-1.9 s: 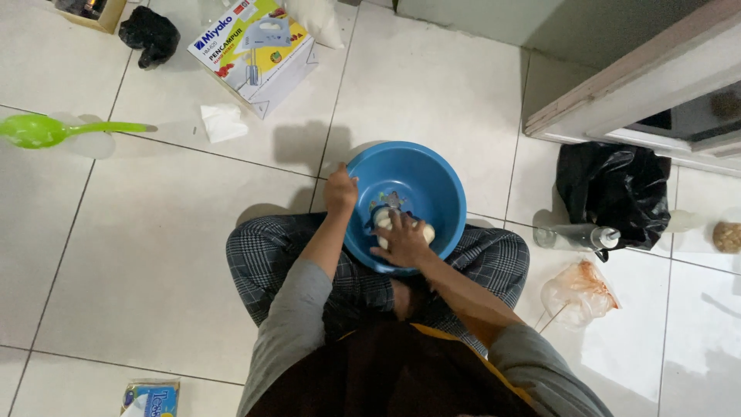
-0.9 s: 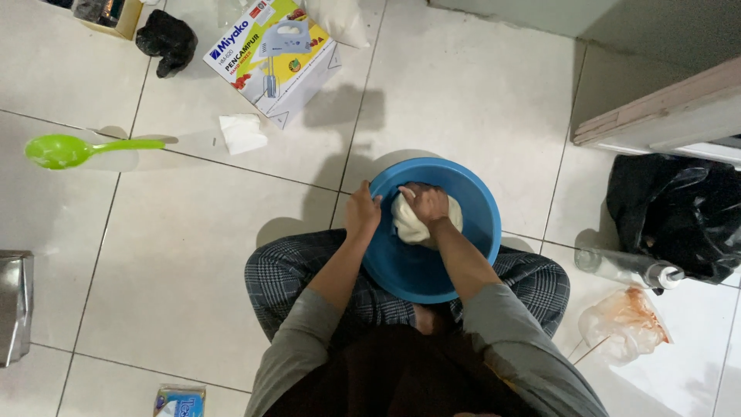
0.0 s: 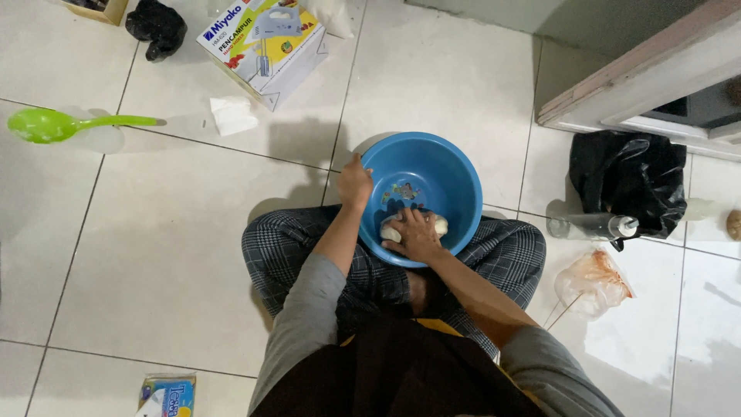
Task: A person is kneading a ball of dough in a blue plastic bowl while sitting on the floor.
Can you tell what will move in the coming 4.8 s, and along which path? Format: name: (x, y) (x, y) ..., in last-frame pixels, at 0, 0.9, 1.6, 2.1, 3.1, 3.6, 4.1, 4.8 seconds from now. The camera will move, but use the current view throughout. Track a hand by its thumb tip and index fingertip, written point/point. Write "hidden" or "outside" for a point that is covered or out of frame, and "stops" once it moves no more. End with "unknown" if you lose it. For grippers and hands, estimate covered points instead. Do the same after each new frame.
ball of white dough: (413, 228) (412, 198) (418, 196) (416, 196) (412, 226) (411, 206) (419, 195) (423, 203)
left hand: (369, 170)/(356, 159) (373, 172)/(359, 162) (379, 162)/(366, 151) (382, 165)/(370, 155) (380, 163)/(365, 157) (379, 161)/(363, 155) (380, 163)/(366, 159) (384, 162)/(371, 155)
right hand: (382, 245)/(396, 229) (382, 170)/(391, 174) (455, 189)/(464, 191) (448, 169)/(444, 182) (406, 236)/(416, 237) (410, 201)/(417, 193) (412, 175)/(424, 171) (394, 182)/(405, 178)

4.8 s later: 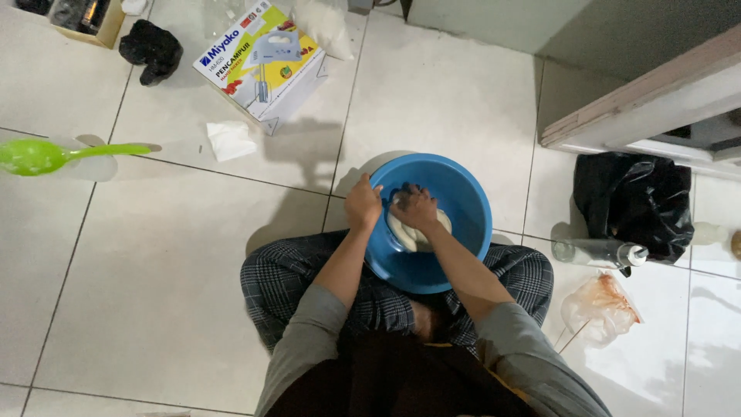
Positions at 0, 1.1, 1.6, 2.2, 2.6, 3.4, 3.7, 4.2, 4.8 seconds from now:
ball of white dough: (418, 226) (417, 239) (413, 228) (416, 213) (416, 216) (412, 217) (412, 216) (414, 214) (407, 216)
right hand: (388, 205)/(400, 200) (401, 248)/(406, 251) (387, 220)/(393, 222) (388, 187)/(401, 192) (387, 189)/(402, 195) (441, 217)/(453, 216) (434, 208)/(447, 209) (447, 188)/(453, 197) (407, 175)/(416, 188)

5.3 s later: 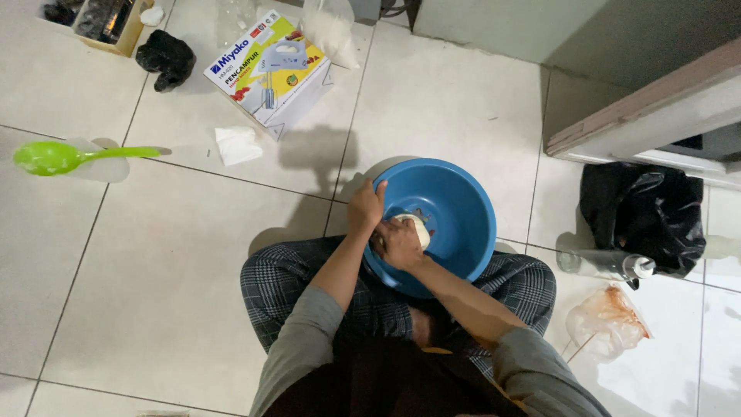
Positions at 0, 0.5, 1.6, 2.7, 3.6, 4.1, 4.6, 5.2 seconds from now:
ball of white dough: (406, 234) (415, 254) (414, 238) (414, 228) (409, 234) (416, 239) (417, 215) (412, 223)
blue plastic bowl: (427, 227) (429, 224) (429, 227) (432, 226) (424, 221) (418, 209) stops
left hand: (384, 183)/(368, 184) (384, 182)/(369, 183) (386, 183)/(374, 192) (391, 187)/(373, 188) (370, 202)/(352, 193) (363, 198)/(347, 185) stops
right hand: (375, 241)/(378, 234) (406, 268)/(421, 258) (384, 224)/(397, 217) (397, 193)/(403, 200) (388, 215)/(388, 209) (403, 258)/(405, 239) (433, 221)/(442, 216) (417, 194)/(426, 178)

